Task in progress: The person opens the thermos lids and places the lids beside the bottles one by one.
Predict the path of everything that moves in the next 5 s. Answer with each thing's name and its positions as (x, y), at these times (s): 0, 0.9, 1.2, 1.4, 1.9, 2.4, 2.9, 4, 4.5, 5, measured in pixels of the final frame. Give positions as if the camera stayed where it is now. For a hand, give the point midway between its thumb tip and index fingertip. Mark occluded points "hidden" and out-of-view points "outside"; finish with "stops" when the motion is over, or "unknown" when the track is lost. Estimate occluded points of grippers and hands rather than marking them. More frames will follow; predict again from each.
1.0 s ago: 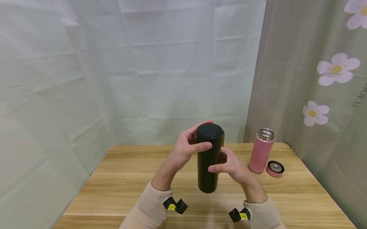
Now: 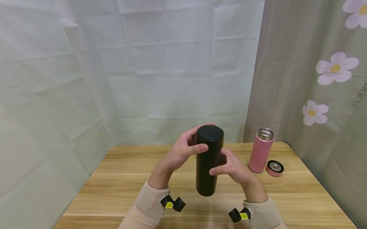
black thermos bottle: (207, 168) (207, 160) stops

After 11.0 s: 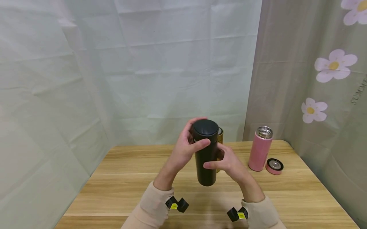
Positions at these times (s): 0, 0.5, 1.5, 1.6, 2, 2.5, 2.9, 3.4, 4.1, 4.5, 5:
black thermos bottle: (206, 160) (206, 158) (207, 156) (207, 156) (207, 156) (210, 151) (211, 148) (207, 150) (198, 150) (192, 149) (186, 149)
black thermos lid: (205, 130) (202, 126) (189, 119) (189, 119) (187, 118) (182, 123) (181, 130) (175, 134) (163, 142) (156, 144) (148, 150)
left hand: (201, 129) (197, 124) (184, 115) (183, 117) (180, 117) (176, 119) (174, 129) (169, 133) (157, 142) (150, 144) (142, 150)
right hand: (197, 155) (197, 154) (198, 153) (198, 153) (199, 152) (202, 150) (202, 146) (198, 147) (188, 147) (182, 146) (175, 145)

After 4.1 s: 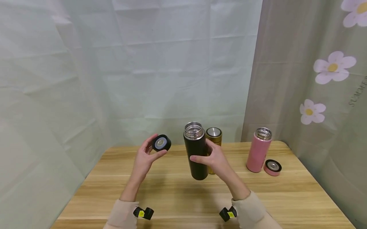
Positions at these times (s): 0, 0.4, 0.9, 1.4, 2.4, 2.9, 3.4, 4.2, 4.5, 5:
black thermos bottle: (197, 152) (191, 151) (184, 151) (176, 148) (159, 152) (152, 152) (148, 155) stops
black thermos lid: (161, 143) (154, 146) (145, 152) (139, 156) (133, 164) (134, 167) (135, 170) stops
left hand: (155, 143) (148, 145) (139, 151) (133, 155) (128, 163) (129, 167) (129, 170) (122, 153) (116, 139) (129, 133)
right hand: (186, 149) (180, 148) (173, 147) (166, 145) (149, 148) (143, 149) (140, 153) (151, 150) (153, 147) (163, 147)

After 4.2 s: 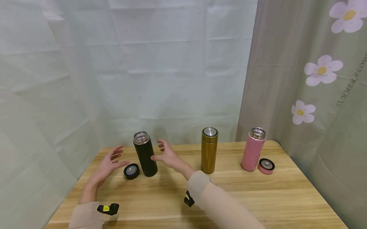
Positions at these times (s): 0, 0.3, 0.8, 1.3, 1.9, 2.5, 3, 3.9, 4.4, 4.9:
left hand: (118, 154) (113, 139) (127, 133) (146, 135) (160, 139) (177, 142) (183, 142) unknown
right hand: (147, 150) (150, 147) (160, 147) (174, 148) (193, 146) (203, 144) (206, 143) (209, 143) (212, 143) (214, 144)

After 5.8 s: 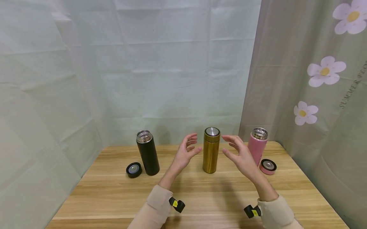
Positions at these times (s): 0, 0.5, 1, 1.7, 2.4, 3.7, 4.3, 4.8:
gold thermos with lid: (210, 151) (210, 151) (210, 151) (211, 150) (209, 150) (198, 148) (195, 145) (195, 146)
left hand: (193, 141) (198, 142) (203, 143) (205, 148) (204, 148) (195, 146) (193, 144) (195, 146)
right hand: (217, 144) (215, 141) (215, 139) (212, 136) (210, 135) (194, 129) (189, 125) (190, 123)

